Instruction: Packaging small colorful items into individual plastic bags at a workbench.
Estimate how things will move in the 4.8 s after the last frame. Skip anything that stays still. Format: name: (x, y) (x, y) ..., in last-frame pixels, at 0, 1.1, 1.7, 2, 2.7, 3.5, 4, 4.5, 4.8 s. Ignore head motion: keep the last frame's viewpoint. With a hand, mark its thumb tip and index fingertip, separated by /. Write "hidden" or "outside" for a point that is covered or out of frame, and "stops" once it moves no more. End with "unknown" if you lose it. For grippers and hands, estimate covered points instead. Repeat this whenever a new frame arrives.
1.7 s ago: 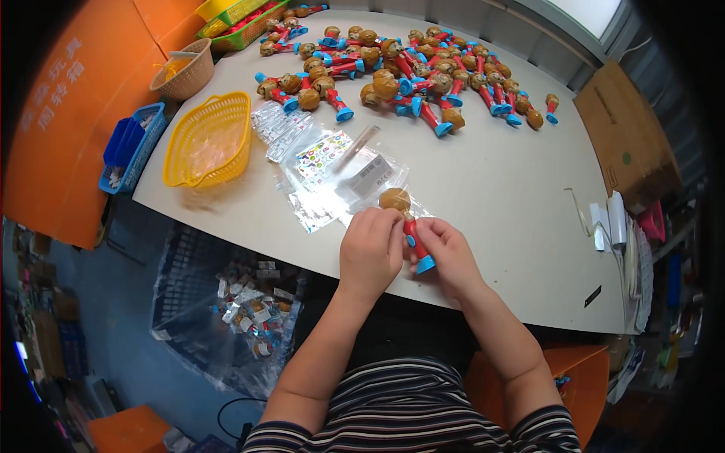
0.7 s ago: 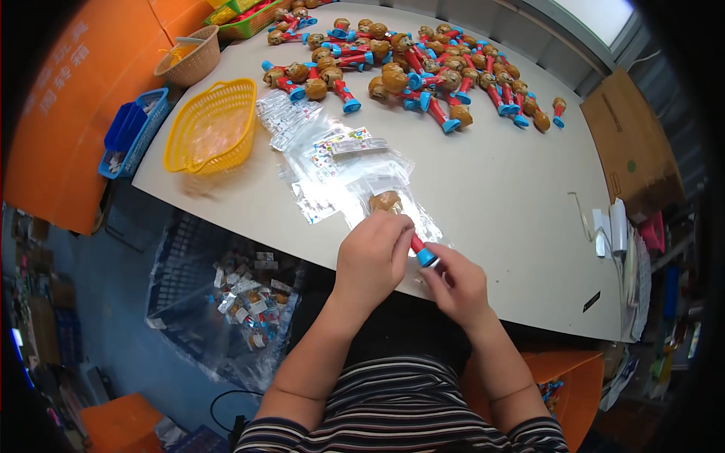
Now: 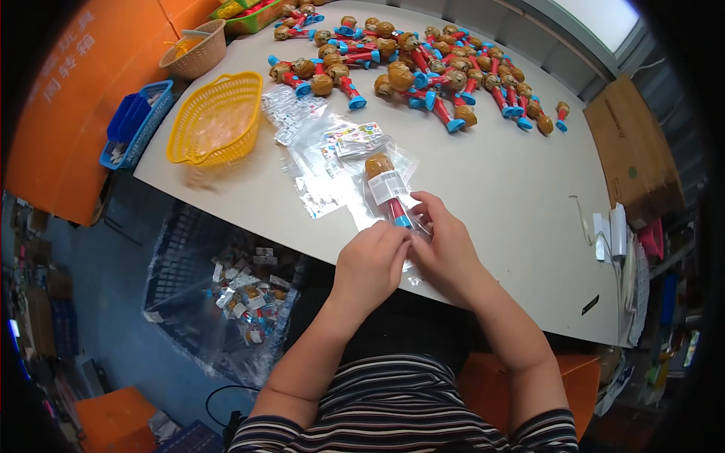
red and blue toy figure with brown head: (390, 193) (386, 193) (384, 187) (388, 186) (390, 189) (392, 192) (393, 196) (394, 208) (395, 203)
clear plastic bag with printed header: (386, 190) (388, 193) (384, 192) (390, 191) (392, 194) stops
left hand: (406, 244)/(404, 239) (421, 257)/(421, 249) (392, 274)/(388, 270) (286, 236)/(283, 239) (213, 107)/(207, 92) (385, 245)/(390, 233) (374, 249)/(378, 241) (371, 249)/(368, 253) (374, 241)/(364, 246)
right hand: (405, 237)/(416, 199) (428, 238)/(416, 245) (427, 228)/(416, 238) (430, 231)/(420, 244) (427, 235)/(420, 247) (438, 235)/(428, 241) (421, 252)/(413, 240) (421, 239)/(422, 249) (419, 235)/(426, 249)

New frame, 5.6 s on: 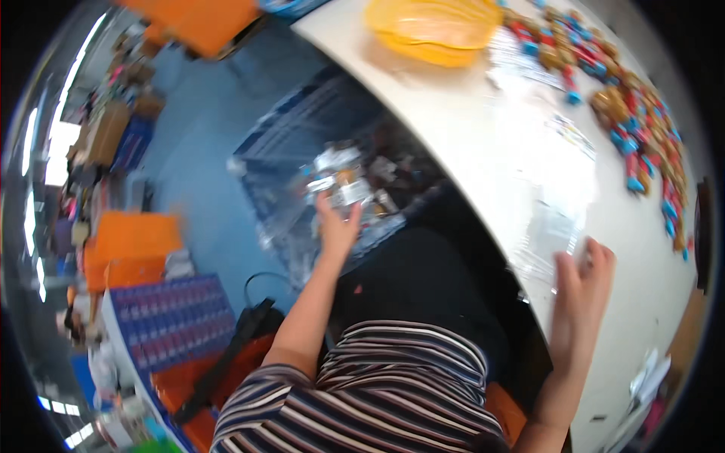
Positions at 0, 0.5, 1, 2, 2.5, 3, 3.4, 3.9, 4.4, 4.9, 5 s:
red and blue toy figure with brown head: hidden hidden hidden hidden hidden hidden hidden (629, 158) (628, 218) (577, 254) (581, 254)
clear plastic bag with printed header: hidden (560, 199) (555, 198) (554, 192) (569, 208) (550, 173) (541, 186) (547, 179) (542, 162) (537, 155) (538, 152)
left hand: (346, 204)/(323, 189) (569, 234)/(568, 156) (547, 248)/(554, 235) (551, 221)/(554, 213) (548, 205)/(554, 200) (520, 194)/(503, 166) (500, 215)/(511, 209) (533, 226)/(535, 224) (548, 224)/(557, 217) (560, 210)/(561, 201) (560, 210)/(561, 202)
right hand: (572, 254)/(589, 240) (582, 256)/(589, 254) (574, 236)/(585, 257) (576, 231)/(584, 228) (596, 231)/(597, 223) (568, 201)/(554, 198) (542, 210)/(540, 208) (615, 172)/(627, 167) (642, 250)/(632, 244) (579, 293)/(588, 279) (583, 292)/(591, 280)

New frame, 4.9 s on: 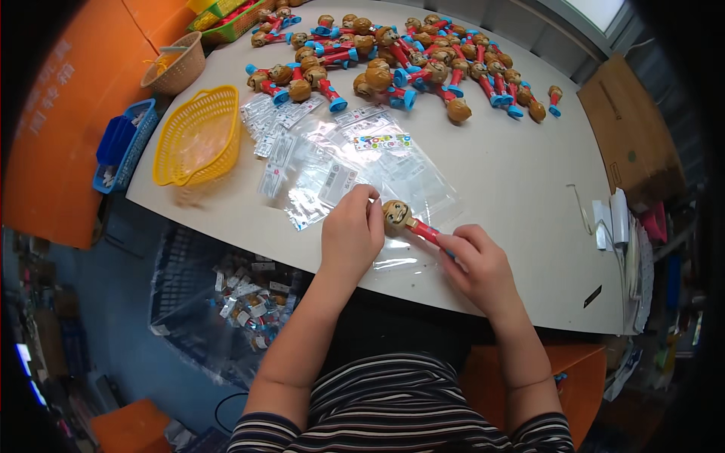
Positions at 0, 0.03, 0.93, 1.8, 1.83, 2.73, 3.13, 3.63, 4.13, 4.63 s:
red and blue toy figure with brown head: (419, 228) (422, 224) (410, 236) (419, 228) (419, 230) (413, 224) (412, 235) (383, 206) (387, 196) (384, 193)
clear plastic bag with printed header: (326, 183) (326, 181) (341, 164) (353, 169) (362, 160) (385, 185) (372, 198) (379, 201) (384, 194) (384, 193)
left hand: (379, 207)/(374, 200) (379, 207)/(375, 200) (377, 203)/(373, 200) (401, 208)/(400, 202) (403, 207)/(402, 201) (416, 234)/(414, 230) (410, 241)/(408, 234) (411, 255)/(415, 245) (417, 254)/(420, 244) (408, 263)/(409, 249)
right hand: (448, 253)/(447, 237) (450, 250)/(450, 234) (423, 264)/(429, 253) (441, 239)/(434, 239) (436, 245)/(433, 242) (431, 252)/(425, 240) (416, 262)/(426, 240) (424, 245)/(438, 225) (415, 234)/(420, 217) (428, 239)/(425, 240)

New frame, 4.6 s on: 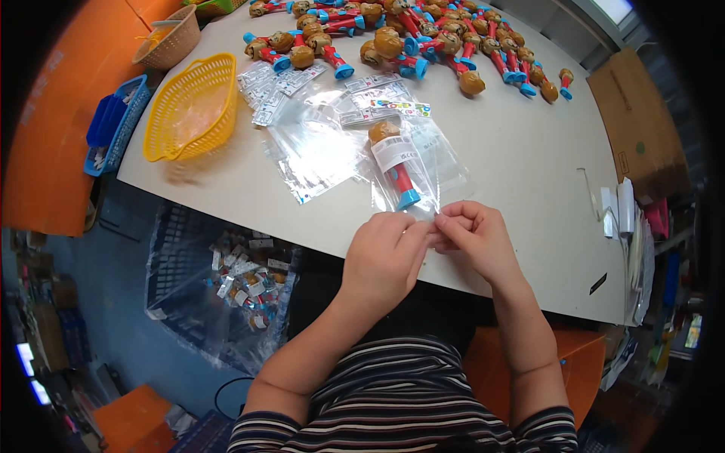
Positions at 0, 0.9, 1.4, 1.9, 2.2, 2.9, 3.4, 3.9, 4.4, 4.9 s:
red and blue toy figure with brown head: (394, 165) (401, 159) (402, 161) (406, 160) (409, 163) (407, 166) (406, 171) (405, 183) (397, 180) (398, 166)
clear plastic bag with printed header: (394, 165) (399, 167) (402, 167) (405, 163) (406, 165) (406, 170) (404, 174) (403, 179) (394, 176) (396, 164)
left hand: (420, 241)/(422, 226) (323, 216)/(324, 223) (176, 101)/(173, 97) (398, 226)/(414, 214) (389, 238)/(395, 223) (384, 227)/(386, 219) (379, 238)/(383, 224) (392, 235)/(386, 231) (392, 222)/(379, 229) (387, 220)/(378, 217)
right hand: (440, 216)/(437, 217) (452, 206)/(446, 211) (447, 214)/(444, 216) (453, 208)/(448, 210) (457, 209)/(452, 212) (462, 224)/(461, 206) (442, 237)/(440, 227) (445, 230)/(447, 228) (437, 220)/(451, 222) (437, 215)/(439, 209)

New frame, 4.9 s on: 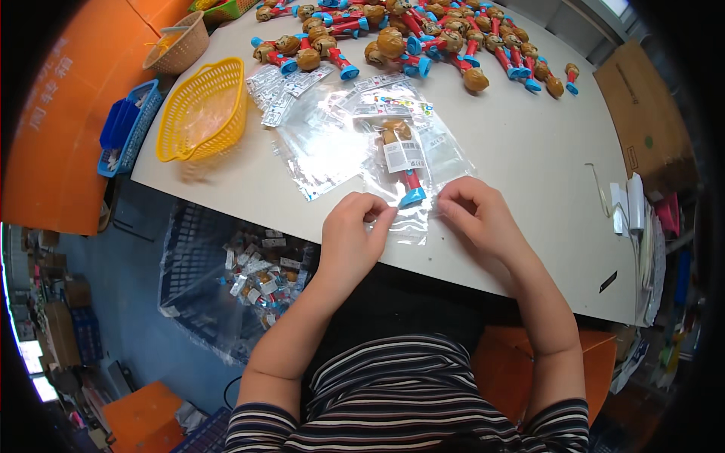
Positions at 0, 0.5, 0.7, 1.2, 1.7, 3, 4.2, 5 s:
red and blue toy figure with brown head: (404, 163) (407, 151) (407, 144) (428, 146) (441, 145) (421, 183) (411, 191) (395, 186)
clear plastic bag with printed header: (402, 161) (407, 149) (406, 138) (428, 147) (441, 149) (400, 174) (401, 183) (388, 181)
left hand: (393, 215)/(384, 213) (414, 145)/(361, 108) (417, 134)/(353, 110) (394, 127)/(371, 134) (435, 157)/(413, 144) (435, 218)/(442, 197) (407, 167)/(405, 158) (407, 180)/(398, 167)
right hand: (443, 210)/(445, 205) (433, 198)/(434, 197) (440, 191)/(435, 183) (432, 221)/(421, 222) (460, 222)/(464, 216) (452, 222)/(449, 211) (440, 233)/(451, 212) (433, 234)/(436, 220)

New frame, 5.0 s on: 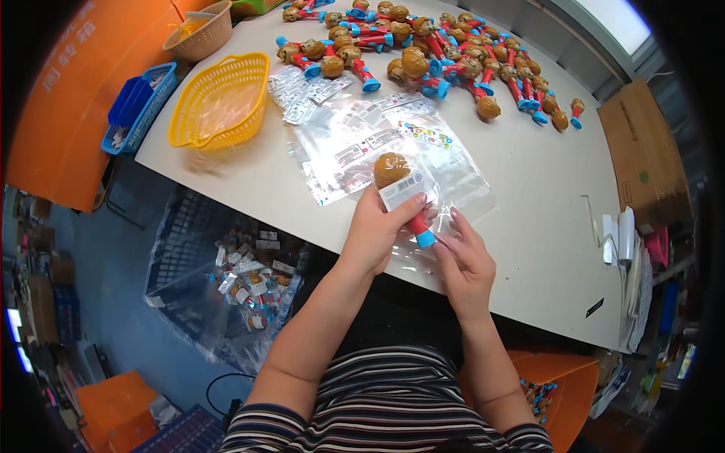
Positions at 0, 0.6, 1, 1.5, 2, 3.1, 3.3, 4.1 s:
red and blue toy figure with brown head: (406, 200) (392, 198) (390, 202) (392, 199) (391, 203) (396, 207) (402, 203) (242, 293)
clear plastic bag with printed header: (400, 195) (393, 200) (390, 203) (394, 203) (391, 203) (395, 204) (402, 198) (242, 289)
left hand: (419, 195)/(409, 182) (403, 193)/(393, 171) (361, 226)/(350, 181) (378, 267)/(387, 259) (378, 263)/(383, 257) (384, 241)/(375, 250) (389, 232)/(376, 233) (246, 314)/(243, 314)
right hand: (436, 250)/(440, 236) (426, 224)/(421, 218) (420, 229)/(418, 227) (427, 228)/(423, 225) (427, 263)/(416, 253) (431, 239)/(433, 214) (431, 226)/(437, 206) (429, 245)/(433, 211)

